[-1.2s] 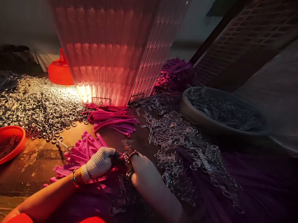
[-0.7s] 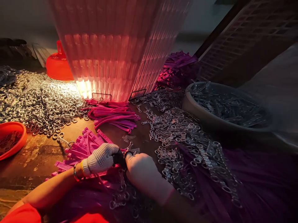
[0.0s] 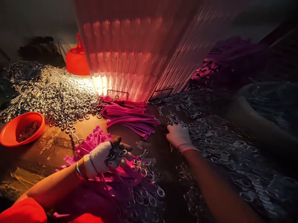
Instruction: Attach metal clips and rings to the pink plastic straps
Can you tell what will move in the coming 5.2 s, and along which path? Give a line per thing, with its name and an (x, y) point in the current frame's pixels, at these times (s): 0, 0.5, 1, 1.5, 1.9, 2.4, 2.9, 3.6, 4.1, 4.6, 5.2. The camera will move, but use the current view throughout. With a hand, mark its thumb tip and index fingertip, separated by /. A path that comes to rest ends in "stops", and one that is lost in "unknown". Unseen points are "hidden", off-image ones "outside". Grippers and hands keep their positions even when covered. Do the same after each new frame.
pink plastic strap: hidden (131, 164) (131, 177) (128, 157) (128, 157) hidden hidden hidden hidden hidden hidden
metal clip with ring: hidden (145, 155) (143, 163) hidden hidden hidden hidden hidden hidden hidden hidden
pink plastic strap: hidden hidden hidden hidden hidden (134, 162) (130, 168) (125, 177) (125, 172) (123, 173) (134, 169)
metal clip with ring: hidden hidden hidden (166, 149) (157, 149) (153, 151) (139, 153) (141, 158) (142, 158) (143, 160) (152, 178)
left hand: (121, 140)/(129, 149) (131, 152)/(130, 161) (136, 172)/(132, 172) (155, 123)/(152, 124) (158, 122)/(155, 118) (153, 143)/(146, 150) unknown
right hand: (169, 132)/(167, 130) (155, 162)/(145, 149) (149, 180)/(141, 175) (164, 153)/(159, 157) (158, 156)/(151, 150) (163, 170)/(151, 158) (148, 170)/(141, 166) (149, 170)/(143, 177) (151, 179)/(140, 170) (141, 177)/(139, 177) (176, 141)/(175, 141)

